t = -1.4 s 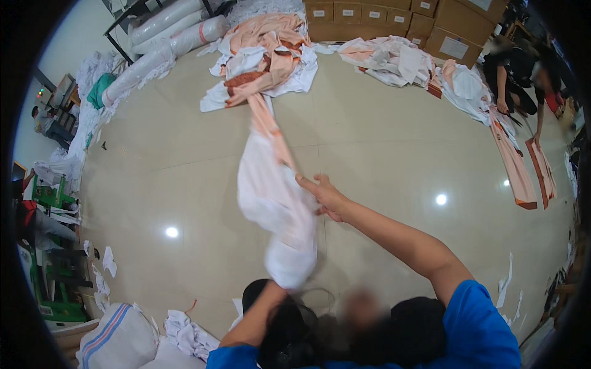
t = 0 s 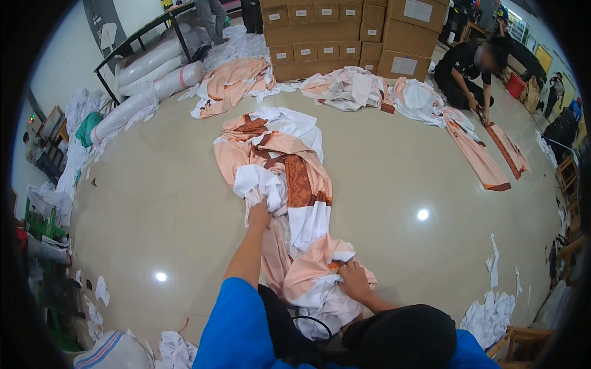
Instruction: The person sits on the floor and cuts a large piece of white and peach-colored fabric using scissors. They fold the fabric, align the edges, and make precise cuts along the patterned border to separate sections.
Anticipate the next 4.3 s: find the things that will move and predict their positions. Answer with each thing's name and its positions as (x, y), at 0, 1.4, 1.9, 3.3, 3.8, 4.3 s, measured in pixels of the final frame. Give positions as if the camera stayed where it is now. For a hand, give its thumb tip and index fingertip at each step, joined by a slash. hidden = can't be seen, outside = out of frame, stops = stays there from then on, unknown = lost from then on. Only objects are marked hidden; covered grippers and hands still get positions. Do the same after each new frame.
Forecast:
white and peach fabric sheet with logo: (319, 275) (363, 250) (363, 252) (356, 240) (340, 223) (358, 171)
crumpled white and peach fabric: (277, 166) (236, 234) (174, 286) (182, 321) (196, 352) (196, 352)
left hand: (271, 216)/(264, 195) (203, 259)/(193, 251) (115, 323)/(116, 309) (148, 332)/(141, 332) (327, 258)/(320, 232) (143, 204)/(138, 177)
right hand: (340, 281)/(341, 270) (418, 242)/(422, 239) (430, 198)/(425, 193) (406, 204)/(406, 200) (366, 203)/(366, 176) (478, 137)/(473, 116)

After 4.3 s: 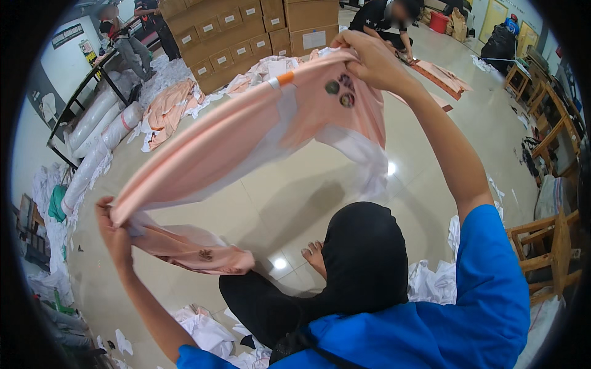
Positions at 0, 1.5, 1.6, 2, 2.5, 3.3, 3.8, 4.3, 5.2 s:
white and peach fabric sheet with logo: (254, 125) (250, 220) (250, 220) (251, 218) (259, 232) (195, 130) (200, 121) (209, 156) (165, 113)
left hand: (121, 219)/(112, 197) (215, 260)/(204, 253) (232, 266)/(222, 260) (238, 264)/(234, 264) (167, 283)/(164, 289) (38, 219)/(32, 217) unknown
right hand: (352, 62)/(339, 48) (319, 199)/(320, 186) (324, 206)/(325, 193) (333, 217)/(336, 210) (347, 202)/(346, 199) outside outside outside outside

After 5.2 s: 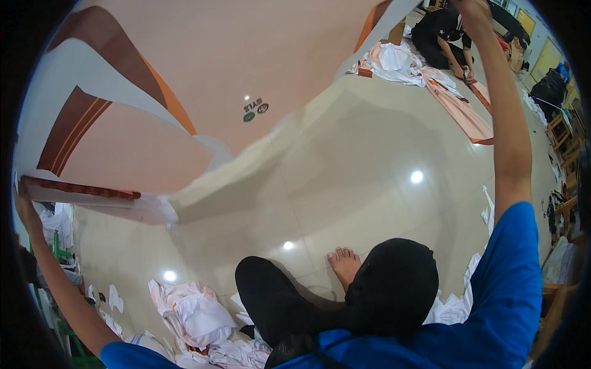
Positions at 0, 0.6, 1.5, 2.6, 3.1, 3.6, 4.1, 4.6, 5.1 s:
white and peach fabric sheet with logo: (212, 78) (276, 178) (266, 183) (280, 189) (290, 215) (287, 201) stops
right hand: outside (421, 177)/(412, 167) (385, 197)/(396, 191) (406, 204)/(400, 191) (423, 218)/(421, 214) (375, 171)/(378, 169) (373, 181)/(383, 173) (382, 187)/(388, 178) (387, 192)/(392, 184)

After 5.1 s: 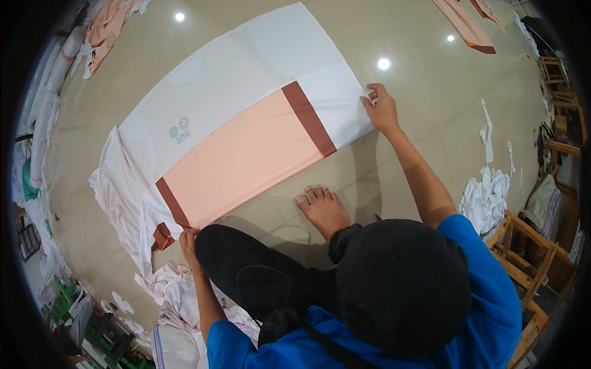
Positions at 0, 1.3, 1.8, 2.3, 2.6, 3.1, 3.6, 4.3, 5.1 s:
black scissors: (378, 218) (378, 218) (378, 218) (378, 218) (378, 218) (378, 218) (378, 218) (386, 229) (378, 193)
left hand: (203, 236)/(198, 233) (201, 235)/(197, 232) (185, 223)/(182, 224) (272, 151)/(247, 129) (269, 153)/(241, 136) unknown
right hand: (363, 98)/(369, 87) (367, 105)/(372, 101) (367, 106)/(374, 102) (341, 129)/(354, 104) unknown

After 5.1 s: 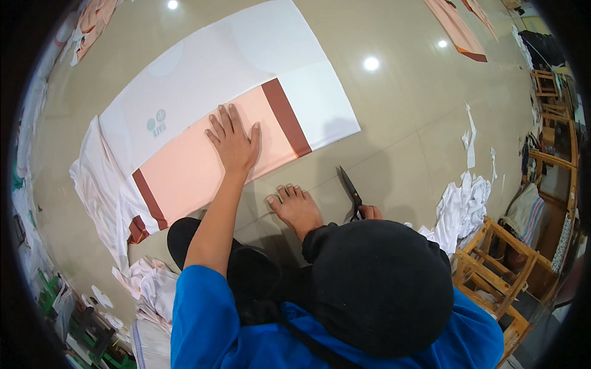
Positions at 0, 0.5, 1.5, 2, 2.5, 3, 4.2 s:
black scissors: (353, 194) (353, 198) (324, 179) stops
right hand: (343, 215)/(347, 203) (276, 206)/(273, 195) (278, 203)/(279, 195) (325, 194)/(331, 203) stops

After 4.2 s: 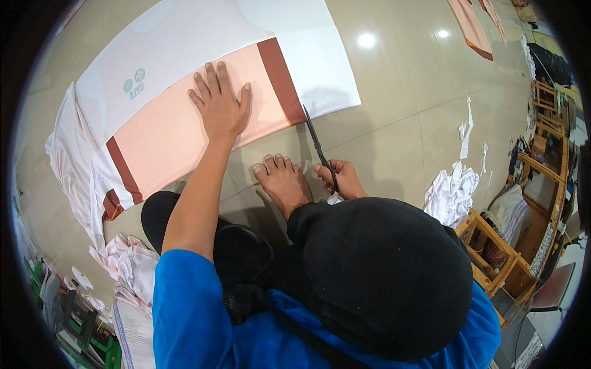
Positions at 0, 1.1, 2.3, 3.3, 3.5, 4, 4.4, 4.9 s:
black scissors: (319, 149) (318, 150) (316, 144) (312, 138) (310, 130) (309, 123) (308, 119) (305, 112)
right hand: (315, 166)/(323, 178) (315, 170)/(323, 181) (311, 163)/(322, 174) (309, 157)/(318, 169) (306, 150)/(315, 162) (304, 143)/(313, 154) (303, 139)/(312, 150) (300, 130)/(310, 142)

